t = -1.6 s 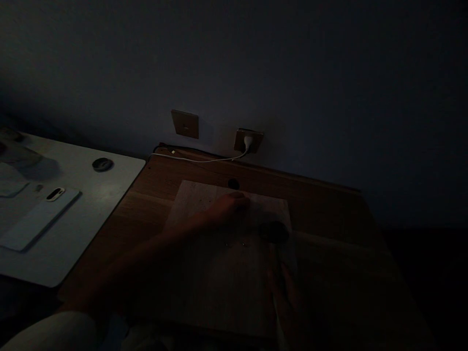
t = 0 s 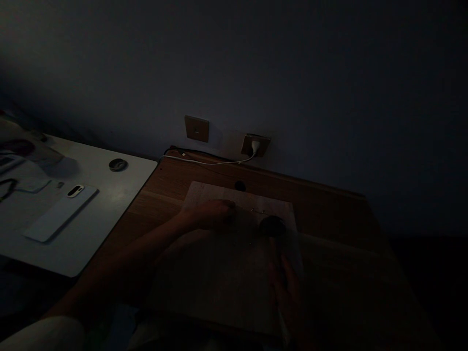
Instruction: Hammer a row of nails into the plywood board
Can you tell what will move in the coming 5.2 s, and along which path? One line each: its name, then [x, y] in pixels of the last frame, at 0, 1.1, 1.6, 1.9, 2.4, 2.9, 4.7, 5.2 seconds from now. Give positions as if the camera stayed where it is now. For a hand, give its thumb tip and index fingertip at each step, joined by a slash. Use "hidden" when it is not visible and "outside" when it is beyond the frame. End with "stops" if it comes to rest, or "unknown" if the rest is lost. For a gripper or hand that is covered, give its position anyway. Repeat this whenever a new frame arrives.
black-headed mallet with pale handle: [276, 265] [264, 246] [268, 256] [271, 262] [269, 262] [270, 261] [258, 258] [258, 257]
small metal nail: [252, 210] [247, 203] [245, 200] [252, 209] hidden hidden hidden hidden
left hand: [226, 222]/[228, 223] [240, 206]/[247, 202] [238, 210]/[246, 199] [236, 232]/[240, 229] [234, 208]/[241, 206] [229, 204]/[235, 204] [222, 219]/[220, 219] [217, 209]/[217, 212]
right hand: [271, 261]/[274, 254] [257, 242]/[258, 235] unknown

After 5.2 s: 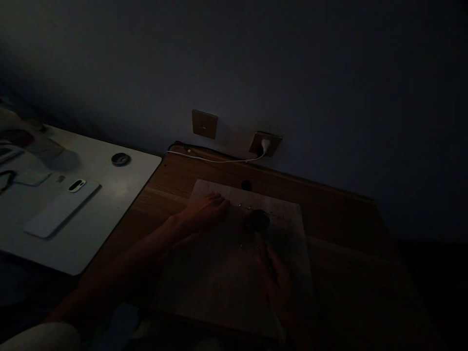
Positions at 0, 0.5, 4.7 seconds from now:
small metal nail: [243, 246] [243, 246] [225, 199]
left hand: [224, 209]/[224, 212] [229, 212]/[224, 207] [220, 202]/[225, 202]

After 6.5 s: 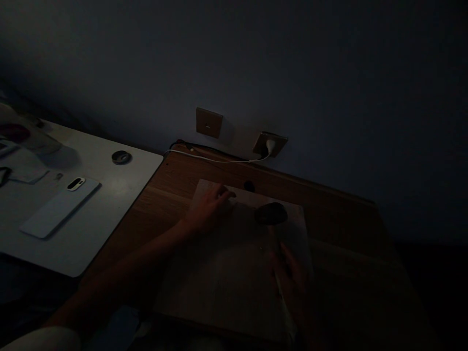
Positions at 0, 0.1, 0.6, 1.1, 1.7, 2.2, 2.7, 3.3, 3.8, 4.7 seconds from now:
black-headed mallet with pale handle: [278, 255] [282, 260] [284, 262] [268, 255] [259, 248] [241, 235] [238, 234] [251, 246] [261, 284] [270, 269]
plywood board: [240, 251] [240, 251] [240, 251] [240, 251] [240, 251] [240, 251] [240, 251] [240, 251] [240, 251] [265, 257]
small metal nail: [261, 249] [257, 244] [236, 217] [220, 198] stops
left hand: [232, 210]/[238, 200] [241, 222]/[245, 215] [259, 255]/[257, 255] [217, 200]/[222, 199] [215, 201]/[219, 202] [215, 201]/[221, 195] [216, 203]/[221, 193] [215, 203]/[222, 192] [214, 202]/[220, 192] [201, 258]/[215, 234]
right hand: [269, 249]/[267, 245] [274, 253]/[273, 249] [278, 256]/[278, 251] [260, 251]/[260, 244] [248, 245]/[249, 238] [229, 229]/[230, 222] [225, 228]/[225, 223] [245, 235]/[243, 237] [273, 277]/[269, 265] [317, 309]/[314, 293]

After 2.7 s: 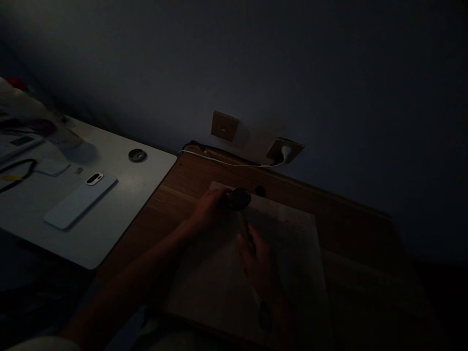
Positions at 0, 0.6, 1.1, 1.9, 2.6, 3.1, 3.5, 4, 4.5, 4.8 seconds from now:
black-headed mallet with pale handle: [248, 239] [261, 252] [269, 292] [279, 277] [408, 310] [327, 271] [262, 246] stops
plywood board: [251, 256] [251, 256] [251, 256] [276, 265] [396, 293] [320, 256] [260, 237] stops
left hand: [226, 206]/[232, 196] [225, 205]/[232, 196] [225, 205]/[231, 195] [211, 261]/[226, 238] [315, 310]/[328, 299] [244, 266]/[264, 254] [180, 245]/[198, 233] [252, 193]/[262, 185] [249, 186]/[256, 180] [252, 194]/[258, 189]
right hand: [238, 233]/[236, 227] [258, 241]/[254, 243] [284, 286]/[279, 273] [329, 323]/[324, 306] unknown

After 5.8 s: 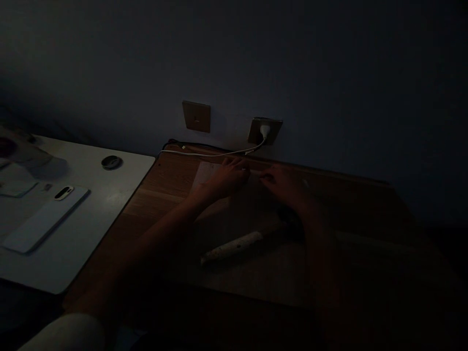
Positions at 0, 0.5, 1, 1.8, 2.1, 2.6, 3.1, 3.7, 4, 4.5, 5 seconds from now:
left hand: [244, 177]/[245, 179] [248, 181]/[253, 178] [246, 186]/[250, 190] [233, 178]/[236, 176] [234, 179]/[238, 182] [236, 178]/[237, 178] [241, 179]/[236, 178] [229, 180]/[232, 178] [223, 176]/[228, 180] [225, 175]/[227, 180] [233, 181]/[230, 183]
right hand: [262, 179]/[259, 180] [267, 186]/[259, 185] [264, 190]/[253, 191] [273, 177]/[267, 179] [266, 184]/[265, 186] [267, 184]/[262, 185] [265, 185]/[259, 185] [280, 180]/[276, 179] [275, 187]/[276, 192] [267, 191]/[264, 190] [287, 187]/[289, 190]

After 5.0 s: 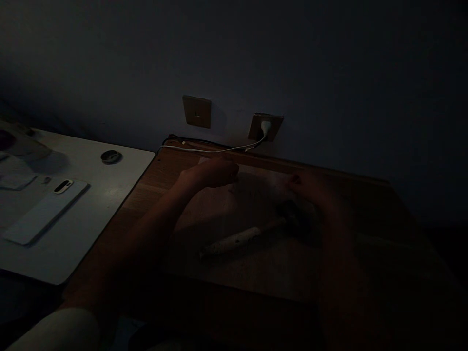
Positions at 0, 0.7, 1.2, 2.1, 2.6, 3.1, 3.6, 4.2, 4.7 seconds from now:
black-headed mallet with pale handle: [257, 231] [257, 231] [257, 231] [258, 229] [207, 230] [179, 220] [268, 245] [274, 244] [326, 281]
plywood board: [246, 219] [246, 219] [246, 219] [253, 228] [202, 225] [183, 219] [260, 237] stops
left hand: [232, 177]/[230, 179] [220, 168]/[221, 174] [237, 183]/[237, 177] [192, 218]/[192, 201] [137, 204]/[136, 204] [119, 195]/[115, 195] [193, 228]/[193, 222] [245, 262]/[253, 249] outside
right hand: [287, 184]/[288, 188] [267, 186]/[263, 177] [268, 183]/[266, 174] [317, 231]/[313, 225] [272, 233]/[270, 225] [243, 229]/[244, 220] [325, 243]/[322, 234] [333, 250]/[334, 240] [320, 276]/[304, 260]

